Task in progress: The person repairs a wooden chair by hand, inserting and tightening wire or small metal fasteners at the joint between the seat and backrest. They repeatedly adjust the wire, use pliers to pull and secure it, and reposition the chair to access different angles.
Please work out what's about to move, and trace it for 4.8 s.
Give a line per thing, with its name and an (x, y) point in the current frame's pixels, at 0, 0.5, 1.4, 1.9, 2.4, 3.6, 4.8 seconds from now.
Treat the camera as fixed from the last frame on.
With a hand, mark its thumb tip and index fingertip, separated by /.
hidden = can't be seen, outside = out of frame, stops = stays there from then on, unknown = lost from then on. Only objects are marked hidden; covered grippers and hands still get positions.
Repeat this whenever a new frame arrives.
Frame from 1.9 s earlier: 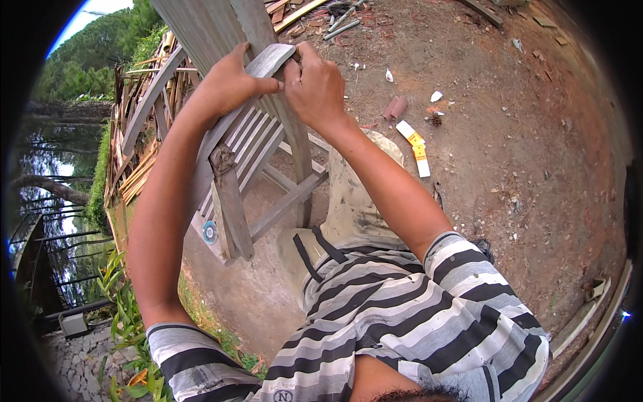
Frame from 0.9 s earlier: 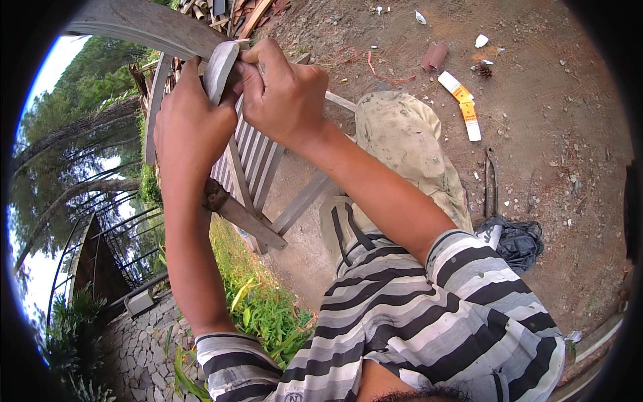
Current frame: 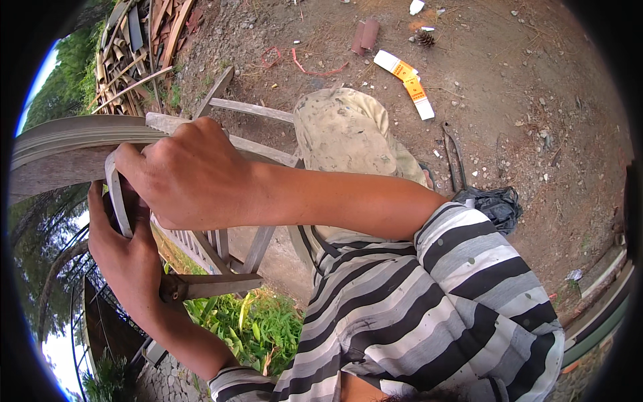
gray wooden folding chair: (176, 231) (195, 221) (198, 216) (194, 224) (193, 219) (160, 227) (167, 320)
left hand: (136, 194)/(102, 180) (129, 202)/(106, 175) (132, 199)/(111, 178) (133, 196)/(109, 176) (137, 189)/(109, 178) (146, 211)/(118, 201) outside
right hand: (149, 180)/(152, 169) (153, 184)/(161, 173) (157, 181)/(159, 162) (155, 187)/(154, 170) (158, 181)/(153, 163) (144, 182)/(152, 175) (308, 241)/(313, 236)

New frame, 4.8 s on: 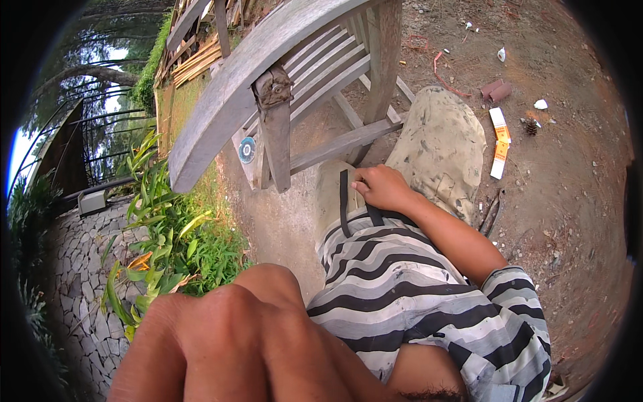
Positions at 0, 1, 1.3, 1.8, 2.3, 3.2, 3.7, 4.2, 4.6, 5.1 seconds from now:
gray wooden folding chair: (316, 65) (275, 57) (274, 50) (283, 54) (314, 40) stops
small metal fastener: hidden (308, 75) (305, 76) (303, 79) (314, 132) (324, 182) hidden hidden hidden hidden
left hand: outside (234, 152)/(228, 127) (191, 157)/(203, 119) (208, 156)/(219, 126) (296, 169)/(289, 152) (322, 183)/(327, 182) (338, 250)/(337, 248) (343, 243)/(344, 240) (349, 241)/(349, 246) (339, 233)/(335, 233)
right hand: (356, 185)/(361, 185) (312, 82)/(321, 73) (311, 82)/(316, 73) (309, 91)/(318, 83) (336, 120)/(347, 108) (396, 171)/(383, 147) (430, 154)/(424, 139) (426, 152)/(421, 139) (426, 152)/(423, 138) (433, 148)/(429, 134)

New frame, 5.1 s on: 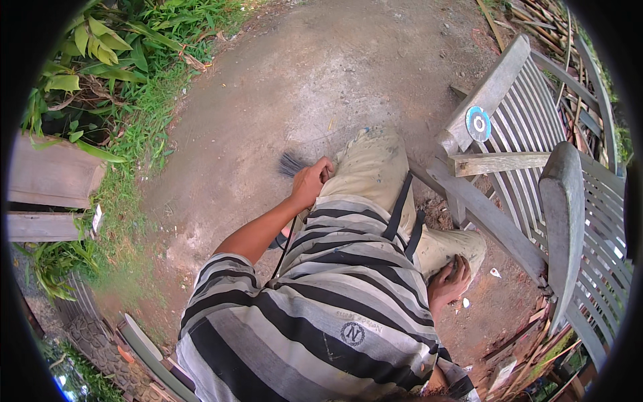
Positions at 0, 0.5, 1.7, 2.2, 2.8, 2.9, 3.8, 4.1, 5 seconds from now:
gray wooden folding chair: (537, 181) (537, 181) (537, 181) (537, 181) (539, 181) (540, 178) (540, 163) (539, 162) (538, 191)
black-handled pincer pliers: (405, 304) (405, 304) (405, 304) (405, 304) (405, 304) (405, 304) (405, 304) (405, 304) (384, 288)
left hand: (335, 177)/(331, 171) (330, 153)/(330, 155) (315, 170)/(314, 164) (281, 153)/(281, 145) (552, 294)/(574, 269) (556, 290)/(581, 266) (552, 275)/(578, 235) (553, 273)/(579, 238) (556, 295)/(581, 268)
right hand: (452, 263)/(459, 256) (452, 263)/(458, 256) (448, 266)/(456, 262) (445, 264)/(453, 261) (547, 252)/(556, 261) (547, 251)/(556, 260) (547, 245)/(555, 250) (546, 243)/(555, 252) (387, 282)/(390, 292)

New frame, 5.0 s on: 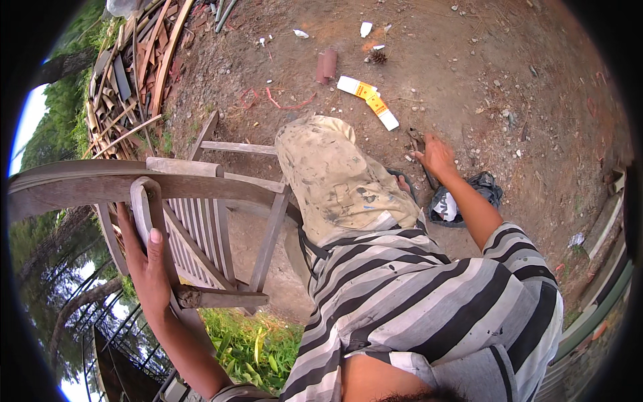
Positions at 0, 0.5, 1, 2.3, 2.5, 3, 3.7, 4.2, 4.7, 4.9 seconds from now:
black-handled pincer pliers: (422, 156) (426, 146) (220, 222) (188, 237) (185, 248) (183, 255) (181, 204) (180, 197) (178, 213) (179, 214)
left hand: (151, 229)/(121, 203) (166, 218)/(122, 203) (243, 165)/(245, 122) (159, 160)/(166, 138) (159, 145)/(167, 120) (155, 137)/(160, 112) (165, 99)/(170, 71) (168, 100)/(174, 68) (164, 102)/(172, 73) (161, 104)/(166, 75)
right hand: (415, 150)/(427, 135) (420, 138)/(424, 130) (282, 136)/(271, 127) (172, 168)/(175, 140) (196, 229)/(169, 158) (259, 249)/(209, 198) (267, 179)/(212, 151) (275, 168)/(218, 135) (266, 202)/(217, 167) (264, 203)/(212, 156)

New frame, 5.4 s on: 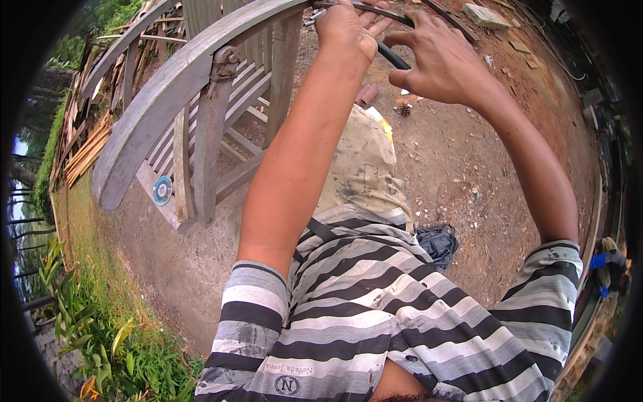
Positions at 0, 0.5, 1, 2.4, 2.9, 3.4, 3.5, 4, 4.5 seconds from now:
black-handled pincer pliers: (367, 24) (374, 25) (366, 30) (355, 34) (352, 28) (358, 24) (356, 26) (364, 49) (396, 100)
left hand: outside outside (343, 6)/(359, 0) (332, 4)/outside (330, 3)/outside outside outside (329, 14)/(342, 24) (271, 173)/(271, 164)
right hand: (405, 73)/(395, 31) (402, 56)/(383, 39) (425, 27)/(387, 18) (400, 11)/(382, 10) (392, 21)/(379, 9) (399, 63)/(382, 20) (393, 65)/(377, 26) (388, 78)/(373, 73) (404, 121)/(396, 121)

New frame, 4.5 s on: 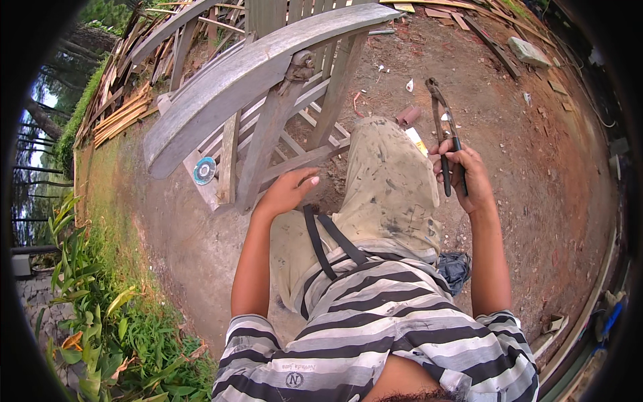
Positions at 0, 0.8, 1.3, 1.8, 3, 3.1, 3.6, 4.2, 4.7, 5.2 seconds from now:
gray wooden folding chair: (266, 90) (266, 90) (266, 90) (266, 90) (266, 90) (267, 75) (278, 74) (290, 82) (277, 89) (277, 85)
black-handled pincer pliers: (446, 133) (452, 174) (453, 186) (493, 245) hidden hidden (532, 161) (450, 65) (423, 71) (423, 72)
looped bundle of dark wire: hidden (321, 256) (318, 247) (456, 184) (476, 177) (476, 177) (476, 177) (476, 177) (476, 177) hidden
left hand: (316, 177)/(316, 169) (317, 256)/(306, 242) (323, 261)/(314, 225) (448, 199)/(474, 167) (355, 22)/(336, 29) (352, 19)/(331, 23) (362, 19)/(343, 15) (378, 23)/outside (344, 27)/(319, 2) (331, 27)/(321, 3)
right hand: (450, 154)/(442, 152) (460, 237)/(461, 232) (462, 213)/(463, 204) (489, 255)/(495, 251) (495, 254)/(500, 252) (497, 254)/(502, 253) (519, 176)/(525, 169) (451, 80)/(439, 70) (422, 88)/(415, 78) (424, 95)/(415, 82)

